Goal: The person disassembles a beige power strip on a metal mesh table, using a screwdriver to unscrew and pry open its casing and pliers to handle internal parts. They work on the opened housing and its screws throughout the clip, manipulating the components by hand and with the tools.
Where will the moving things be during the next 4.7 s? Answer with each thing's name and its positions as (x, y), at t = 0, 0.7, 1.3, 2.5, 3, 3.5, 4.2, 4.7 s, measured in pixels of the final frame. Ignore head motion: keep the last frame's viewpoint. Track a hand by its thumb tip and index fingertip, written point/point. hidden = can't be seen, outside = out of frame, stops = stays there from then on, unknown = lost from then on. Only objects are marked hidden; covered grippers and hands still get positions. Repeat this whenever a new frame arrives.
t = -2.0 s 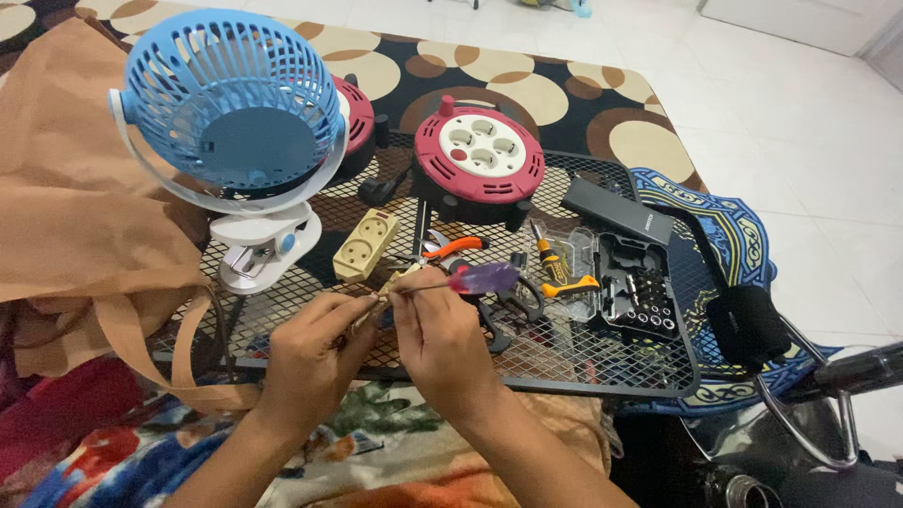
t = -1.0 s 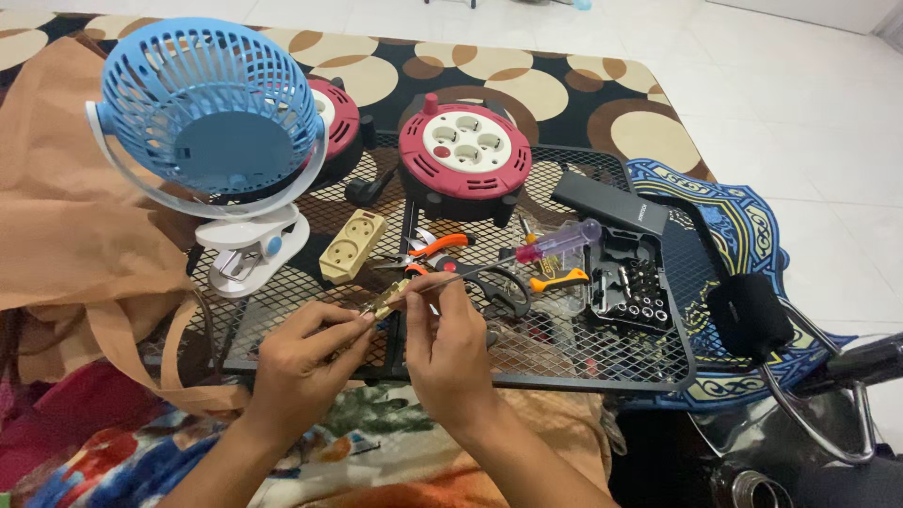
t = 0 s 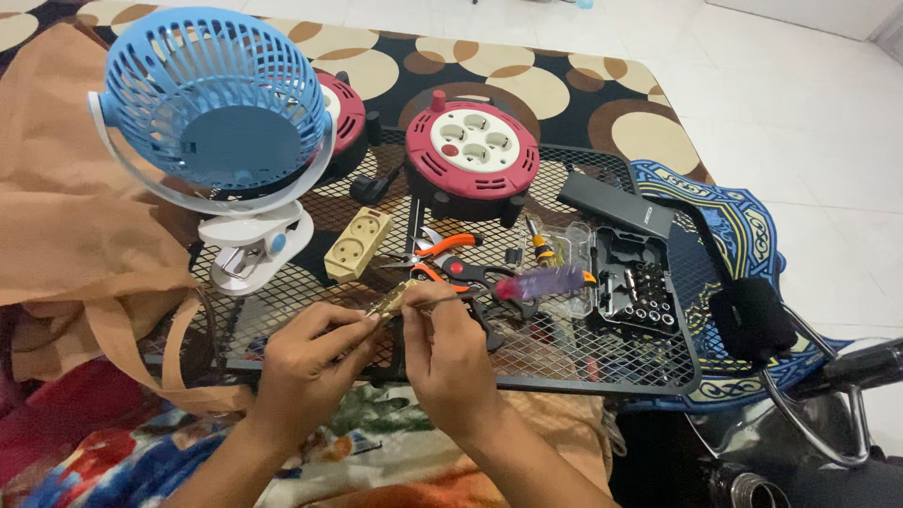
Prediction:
screwdriver with translucent purple handle: (494, 289) (534, 244) (533, 243) (531, 286) (506, 278) (478, 304) (562, 282) (520, 290)
right hand: (408, 308)/(409, 299) (430, 291)/(430, 293) (435, 292)/(433, 293) (429, 306)/(427, 303) (418, 308)/(418, 303) (407, 314)/(409, 306) (445, 300)/(445, 298) (428, 317)/(428, 312)

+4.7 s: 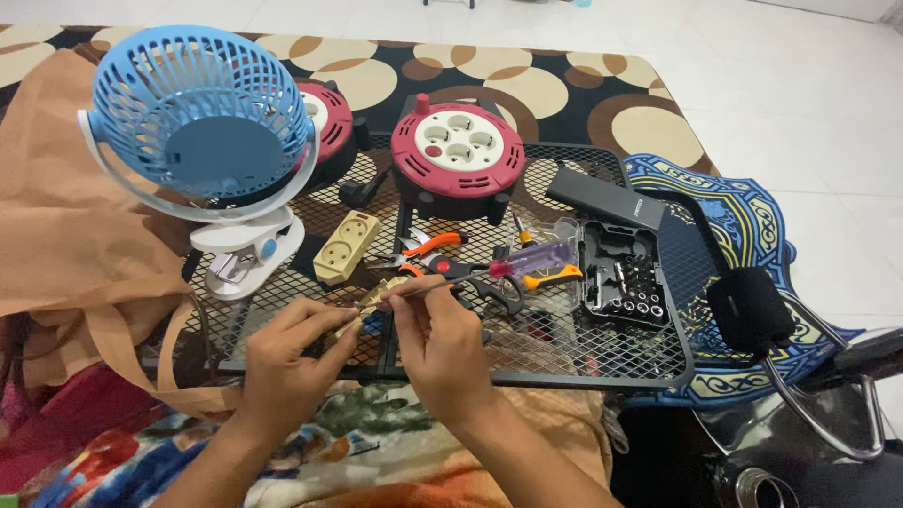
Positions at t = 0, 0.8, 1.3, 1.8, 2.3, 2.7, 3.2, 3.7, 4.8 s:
screwdriver with translucent purple handle: (488, 272) (408, 276) (525, 307) (532, 318) (519, 324) (505, 340) (485, 211) (553, 234) (553, 317)
open beige power strip base: (372, 301) (356, 305) (385, 304) (385, 309) (386, 312) (385, 310) (381, 304) (381, 301) (393, 310)
left hand: (354, 331)/(351, 310) (354, 324)/(350, 303) (369, 337)/(366, 313) (369, 345)/(366, 321) (371, 347)/(364, 325) (370, 348)/(366, 324) (365, 335)/(361, 314) (364, 331)/(360, 310) (379, 341)/(376, 317)
right hand: (397, 300)/(398, 296) (368, 302)/(372, 298) (415, 309)/(413, 307) (421, 317)/(421, 312) (414, 321)/(415, 317) (407, 326)/(408, 320) (474, 277)/(479, 273) (472, 288)/(474, 295) (429, 314)/(429, 314)

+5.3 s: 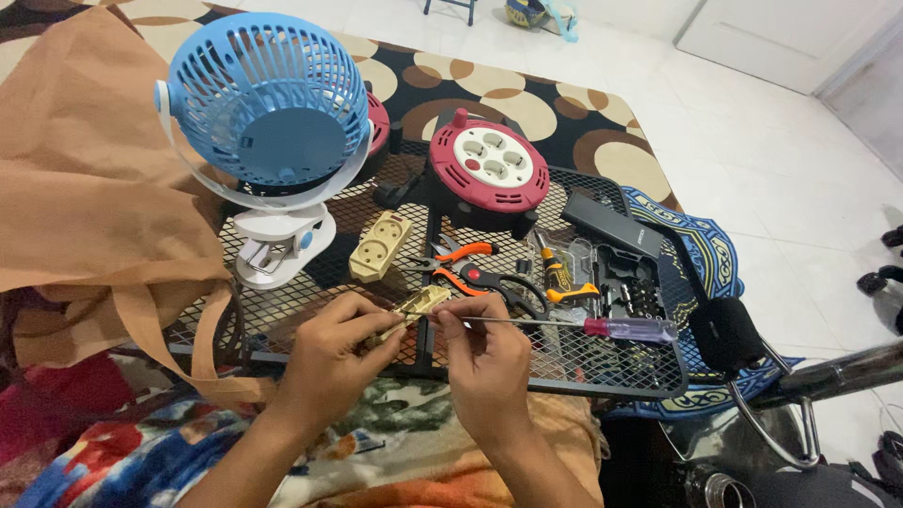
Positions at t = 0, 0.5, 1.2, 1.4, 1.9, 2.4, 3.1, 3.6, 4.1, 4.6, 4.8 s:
screwdriver with translucent purple handle: (564, 323) (525, 340) (563, 332) (558, 329) (538, 334) (505, 331) (494, 239) (497, 243) (522, 320) (543, 339) (544, 331)
open beige power strip base: (413, 309) (411, 308) (403, 307) (403, 307) (404, 308) (401, 303) (396, 316) (402, 341) (406, 319) stops
left hand: (397, 338)/(396, 315) (394, 337)/(395, 313) (395, 332)/(388, 305) (395, 333)/(390, 308) (393, 337)/(388, 309) (393, 339)/(392, 312) (386, 324)/(385, 292) (398, 357)/(394, 321) (399, 356)/(389, 315) (389, 341)/(385, 306) (376, 333)/(380, 299)
right hand: (445, 312)/(444, 312) (425, 314)/(432, 317) (444, 311)/(440, 314) (442, 312)/(440, 315) (432, 315)/(435, 316) (418, 308)/(424, 313) (417, 283)/(430, 281) (424, 305)/(433, 300) (428, 320)/(436, 323) (439, 324)/(436, 325) (442, 322)/(438, 323)

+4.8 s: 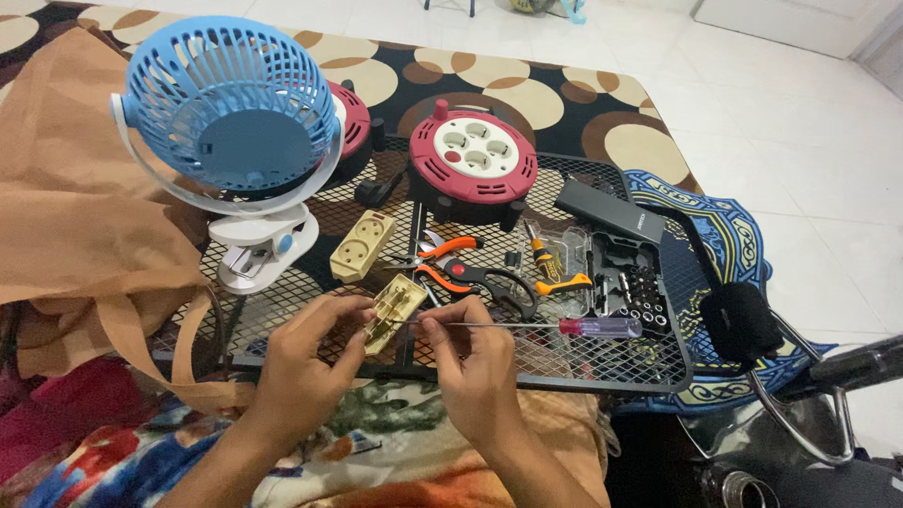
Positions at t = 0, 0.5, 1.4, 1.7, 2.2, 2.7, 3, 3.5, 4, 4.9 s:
screwdriver with translucent purple handle: (536, 326) (527, 329) (582, 246) (438, 224) (352, 255) (332, 274) (336, 271) (339, 266) (344, 221) (371, 207)
left hand: (364, 334)/(367, 300) (378, 329)/(380, 308) (378, 348)/(366, 288) (371, 355)/(367, 292) (383, 337)/(381, 309) (379, 340)/(376, 309) (369, 331)/(373, 302) (369, 353)/(369, 294) (355, 328)/(364, 273) (371, 312)/(380, 343)
right hand: (431, 321)/(429, 322) (426, 320)/(423, 320) (476, 289)/(476, 287) (472, 293)/(473, 284) (407, 323)/(395, 294) (403, 330)/(396, 306) (404, 329)/(401, 311) (406, 327)/(401, 311) (400, 316)/(403, 306) (405, 318)/(388, 314)

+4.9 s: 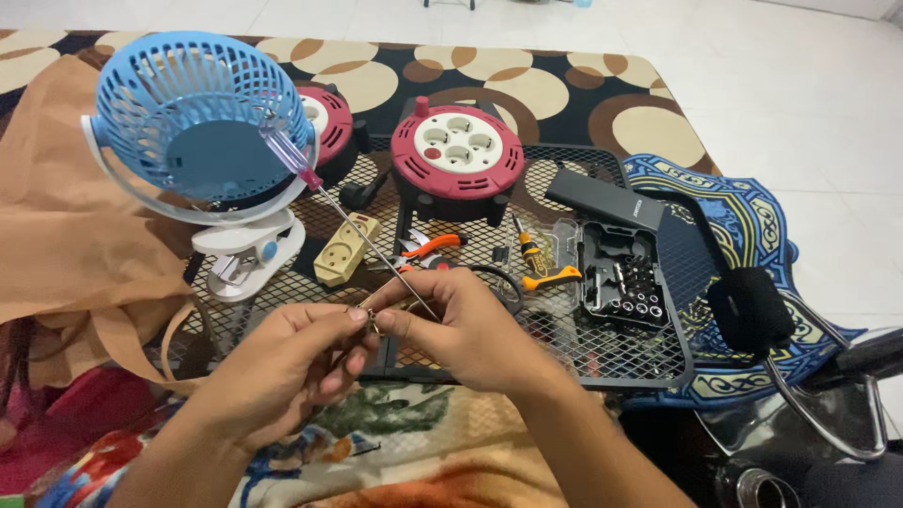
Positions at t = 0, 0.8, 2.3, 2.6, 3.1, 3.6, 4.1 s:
screwdriver with translucent purple handle: (339, 210) (408, 260) (389, 257) stops
brass contact strip with attached wire: (364, 313) (357, 323) (345, 305) (351, 311) (361, 306) (362, 306) (366, 299)
left hand: (354, 315)/(364, 345) (346, 321)/(366, 343) (339, 319)/(351, 320) (343, 323)/(357, 329) (357, 331)/(364, 321) (361, 334)/(368, 321) (353, 331)/(359, 319)
right hand: (381, 320)/(368, 316) (444, 307)/(447, 275) (375, 331)/(381, 328) (380, 325)/(387, 312) (371, 315)/(369, 318) (371, 318)/(369, 323) (366, 317)/(363, 325)

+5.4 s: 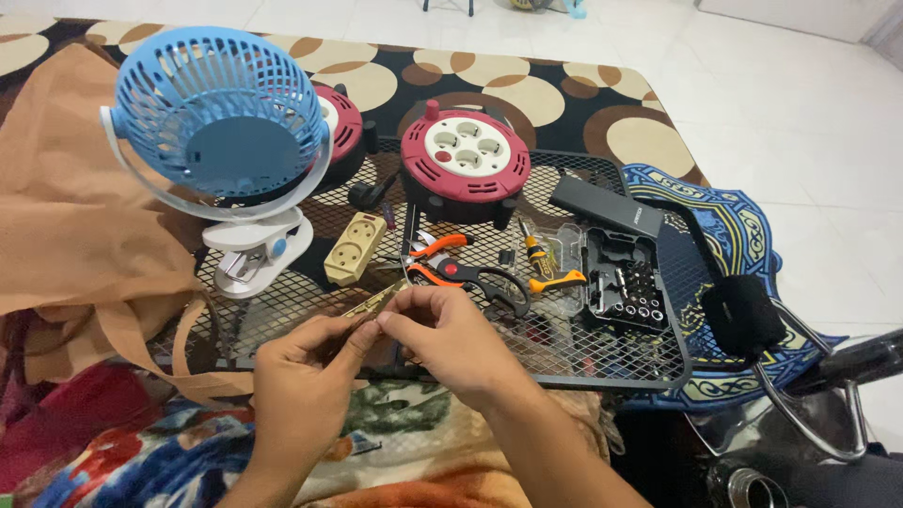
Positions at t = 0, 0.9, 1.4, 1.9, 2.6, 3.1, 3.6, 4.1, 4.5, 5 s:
brass contact strip with attached wire: (375, 302) (382, 294) (388, 273) (377, 278) (371, 284) (373, 284) (376, 287) stops
left hand: (372, 330)/(377, 324) (375, 324)/(378, 310) (378, 294)/(383, 286) (364, 284)/(375, 289) (354, 284)/(372, 296) (358, 290)/(372, 295) (363, 297)/(375, 298) (361, 295)/(378, 306) (366, 293)/(380, 306) (367, 298)/(376, 317)
right hand: (384, 318)/(376, 324) (385, 308)/(377, 321) (394, 276)/(382, 294) (393, 276)/(398, 281) (406, 294)/(397, 280) (391, 304)/(390, 282) (386, 297)/(390, 292) (394, 296)/(393, 294) (387, 299)/(389, 297) (395, 291)/(394, 289)

